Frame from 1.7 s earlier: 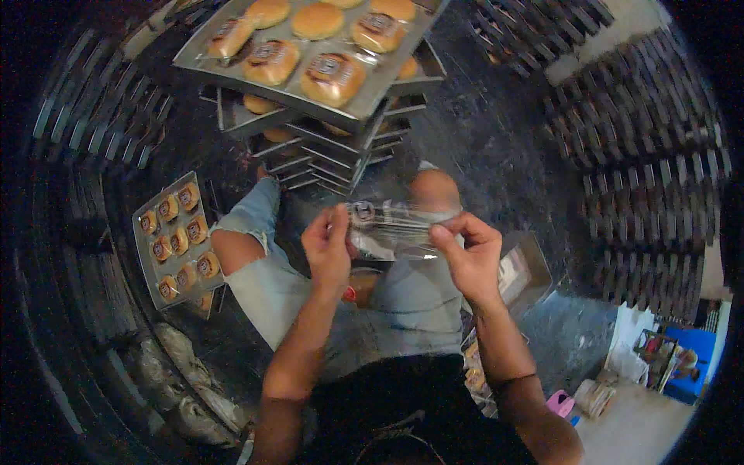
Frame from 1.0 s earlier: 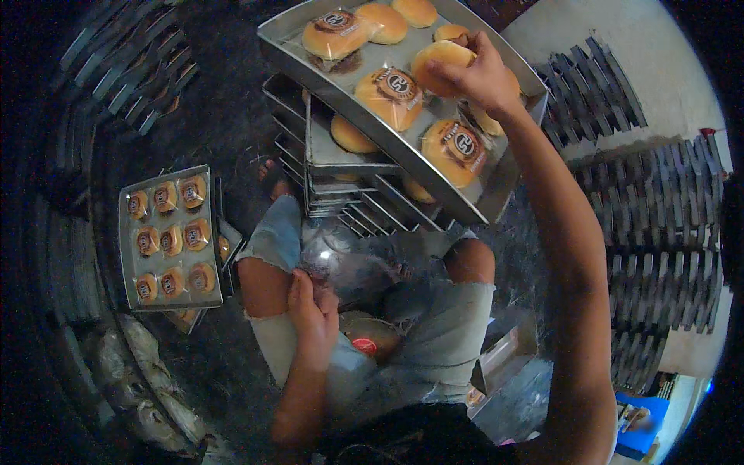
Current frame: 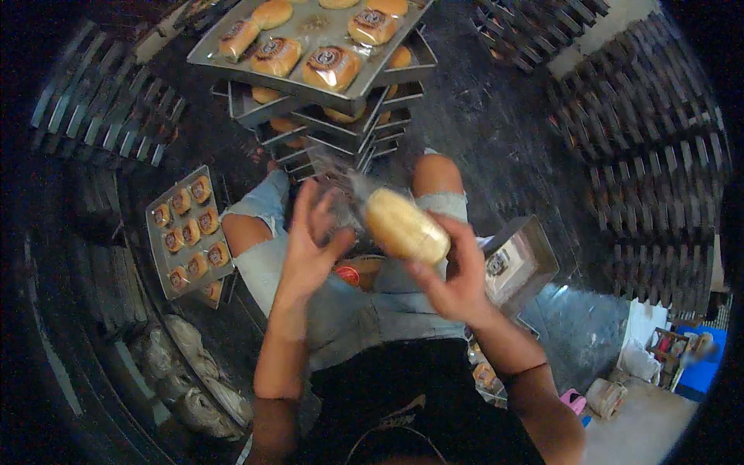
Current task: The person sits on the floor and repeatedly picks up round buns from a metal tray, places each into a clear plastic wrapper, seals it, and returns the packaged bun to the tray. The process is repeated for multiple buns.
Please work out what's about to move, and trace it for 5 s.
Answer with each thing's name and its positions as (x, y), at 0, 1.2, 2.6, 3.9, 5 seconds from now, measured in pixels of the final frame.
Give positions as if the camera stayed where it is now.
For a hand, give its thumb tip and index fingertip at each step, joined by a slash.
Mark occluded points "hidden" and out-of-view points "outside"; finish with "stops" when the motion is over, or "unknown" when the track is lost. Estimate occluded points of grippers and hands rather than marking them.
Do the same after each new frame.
round golden bun: (406, 227) (333, 201) (420, 258) (318, 18) (318, 18)
clear printed plastic wrapper: (370, 205) (335, 205) (421, 258) (318, 13) (318, 13)
clear printed plastic wrapper: hidden hidden hidden (504, 257) (378, 209)
left hand: (343, 223)/(324, 186) (306, 198)/(337, 183) (396, 239)/(392, 236) (397, 269)/(396, 252) (327, 195)/(335, 199)
right hand: (410, 264)/(421, 220) (351, 302)/(353, 289) (424, 275)/(437, 254) (498, 254)/(508, 248) (424, 202)/(430, 202)

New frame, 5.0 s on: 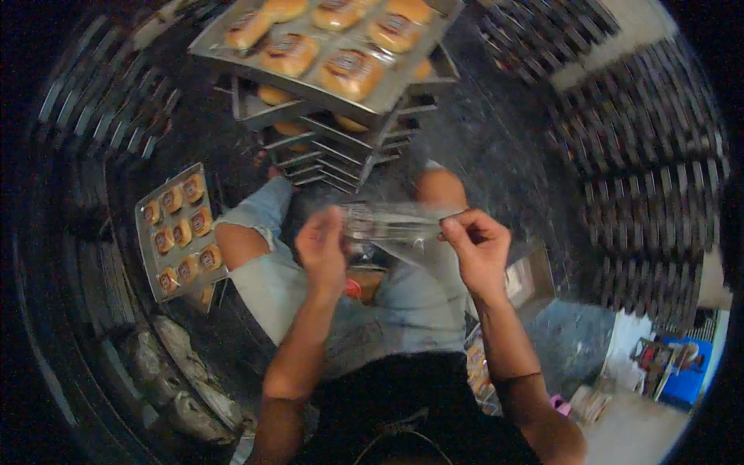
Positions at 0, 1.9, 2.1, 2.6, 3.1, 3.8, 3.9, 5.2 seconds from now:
round golden bun: (285, 7) (380, 269) (364, 246) (347, 222) (441, 247) (431, 285) (427, 281) (276, 6)
clear printed plastic wrapper: (393, 230) (337, 205) (331, 206) (348, 222) (434, 248) (429, 286) (426, 282) (276, 4)
left hand: (339, 213)/(346, 216) (360, 286)/(373, 213) (357, 279)/(354, 213) (317, 224)/(351, 205) (416, 255)/(412, 234) (403, 259)/(398, 257) (397, 253)/(392, 250) (418, 281)/(416, 259)
right hand: (441, 225)/(446, 225) (393, 316)/(386, 291) (380, 296)/(374, 269) (379, 348)/(375, 339) (474, 252)/(472, 244) (440, 300)/(453, 280) (432, 296)/(450, 270) (527, 286)/(532, 287)

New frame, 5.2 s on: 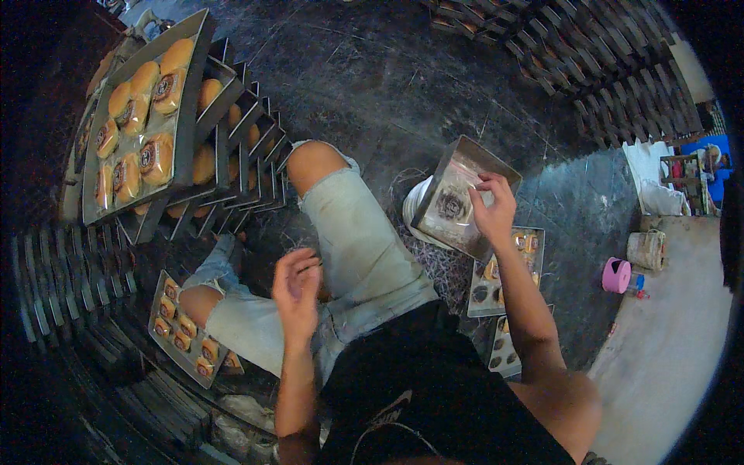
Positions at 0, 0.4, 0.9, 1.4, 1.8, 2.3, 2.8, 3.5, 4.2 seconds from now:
round golden bun: (177, 56) (177, 56) (177, 56) (199, 37) (282, 193) (285, 259) (231, 269) (322, 222) (333, 219)
clear printed plastic wrapper: (458, 200) (381, 175) (254, 243) (260, 236) (243, 249) (272, 248) (242, 268) (327, 218) (334, 215)
left hand: (320, 268)/(309, 249) (337, 206)/(330, 183) (211, 263)/(221, 263) (216, 268)/(224, 261) (207, 284)/(217, 280) (241, 278)/(236, 244) (214, 290)/(228, 246) (289, 246)/(297, 232) (270, 204)/(275, 204)
right hand: (474, 191)/(480, 189) (421, 200)/(432, 201) (201, 156)/(204, 142) (174, 54)/(185, 31) (261, 172)/(270, 157) (299, 291)/(275, 258) (277, 308)/(249, 301) (335, 221)/(328, 216) (323, 168)/(332, 180)

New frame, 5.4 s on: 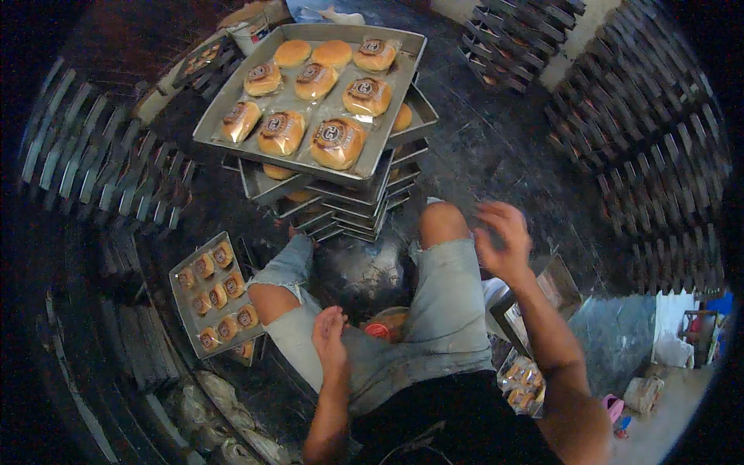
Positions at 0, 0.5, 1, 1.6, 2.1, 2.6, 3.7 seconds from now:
round golden bun: (332, 53) (332, 53) (332, 53) (332, 53) (328, 54) (330, 43) (382, 302)
clear printed plastic wrapper: hidden (524, 299) (524, 302) (476, 262) (340, 255) (334, 258) (353, 284)
left hand: (336, 314)/(335, 308) (386, 295)/(385, 284) (397, 315)/(399, 305) (443, 270)/(442, 265) (307, 266)/(317, 267) (297, 274)/(307, 273) (384, 331)/(359, 261)
right hand: (486, 231)/(490, 217) (526, 289)/(531, 286) (528, 292)/(532, 289) (503, 269)/(507, 265) (323, 59)/(329, 41) (314, 50)/(336, 18) (397, 341)/(390, 319)

